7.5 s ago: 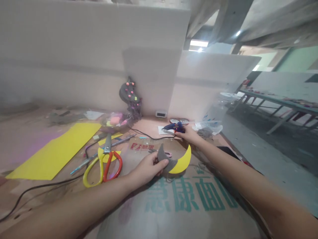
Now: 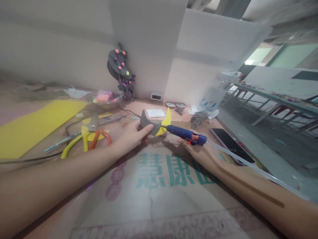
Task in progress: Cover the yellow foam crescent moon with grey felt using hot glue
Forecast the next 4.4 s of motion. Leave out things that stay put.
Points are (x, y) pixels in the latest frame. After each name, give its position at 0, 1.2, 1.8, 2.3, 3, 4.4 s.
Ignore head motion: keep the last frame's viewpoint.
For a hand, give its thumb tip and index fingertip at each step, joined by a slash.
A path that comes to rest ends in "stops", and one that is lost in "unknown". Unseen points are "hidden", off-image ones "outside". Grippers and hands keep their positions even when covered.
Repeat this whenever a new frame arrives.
blue hot glue gun: hidden (194, 130) (174, 100) (169, 106) stops
left hand: (154, 126)/(147, 133) (155, 128)/(152, 132) (156, 130)/(153, 134) (155, 127)/(151, 132) (153, 126)/(147, 112) (155, 136)/(153, 128)

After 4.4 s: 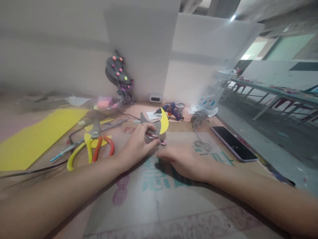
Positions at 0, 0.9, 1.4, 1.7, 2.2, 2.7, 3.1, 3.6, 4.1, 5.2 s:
yellow and grey crescent moon: (157, 125) (165, 140) (164, 143) (165, 145) (166, 147) (166, 146) (166, 146) (167, 147) (164, 138) (167, 140)
grey yarn strand: (201, 145) (173, 138) (171, 139) (169, 137) (172, 134) hidden hidden hidden hidden hidden
left hand: (157, 139)/(155, 131) (163, 150)/(157, 143) (157, 137)/(157, 137) unknown
right hand: (166, 156)/(158, 159) (177, 133)/(169, 132) (175, 135)/(172, 137) (174, 135)/(171, 136) (175, 131)/(174, 133) (179, 127)/(173, 126) (168, 139)/(163, 136) (168, 139)/(169, 141) (167, 141)/(172, 147) (165, 141)/(171, 146)

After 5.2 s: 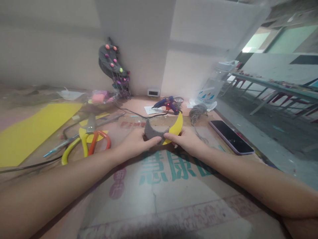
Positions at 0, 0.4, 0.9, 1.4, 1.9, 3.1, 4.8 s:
yellow and grey crescent moon: (164, 135) (161, 129) (157, 122) (163, 129) (162, 129) (159, 125) (160, 128)
left hand: (160, 139)/(157, 143) (159, 133)/(158, 134) (155, 126)/(156, 126) (159, 135)/(159, 133) (159, 134)/(159, 135) (157, 131)/(158, 131) (153, 123)/(156, 125)
right hand: (163, 135)/(168, 141) (175, 123)/(169, 136) (164, 135)/(164, 139) (164, 136)/(166, 138) (164, 133)/(165, 136) (164, 135)/(167, 136) (192, 112)/(182, 112)

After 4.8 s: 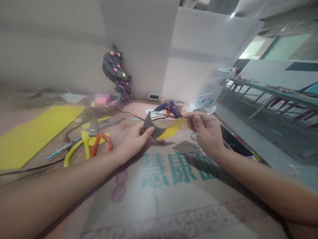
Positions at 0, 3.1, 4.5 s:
yellow and grey crescent moon: (161, 131) (157, 127) (157, 124)
blue hot glue gun: (168, 108) hidden (189, 129)
grey yarn strand: (185, 145) (171, 142) (171, 142)
left hand: (155, 127)/(157, 128) (152, 127)/(152, 123) (151, 128)/(150, 124)

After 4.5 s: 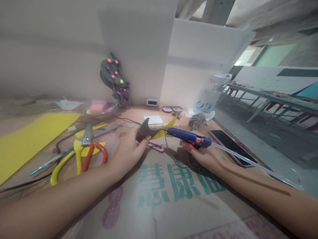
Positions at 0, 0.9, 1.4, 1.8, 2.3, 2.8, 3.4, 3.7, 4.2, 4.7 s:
yellow and grey crescent moon: (155, 132) (156, 132) (154, 132) (166, 141) (165, 138) (159, 134) (164, 141) (157, 144) (161, 155) (161, 147)
blue hot glue gun: (189, 137) (189, 137) (198, 127) (183, 109) (165, 113) stops
grey yarn strand: (171, 154) (171, 154) (171, 154) (171, 154) (171, 154) (169, 148) (171, 148) (163, 162) (170, 158) (169, 147)
left hand: (149, 136)/(148, 131) (149, 137)/(150, 133) (149, 136)/(149, 131) (156, 144)/(156, 143) (155, 141)/(157, 139) (152, 137)/(150, 137) (155, 148)/(155, 140) (153, 141)/(151, 139) (157, 149)/(157, 146) (156, 142)/(156, 136)
right hand: (183, 143)/(186, 145) (183, 142)/(186, 144) (189, 131)/(187, 135) (179, 114)/(179, 116) (165, 120)/(168, 118) (169, 148)/(177, 144) (175, 154)/(177, 159) (171, 178)/(171, 177) (177, 158)/(177, 156) (173, 144)/(174, 149)

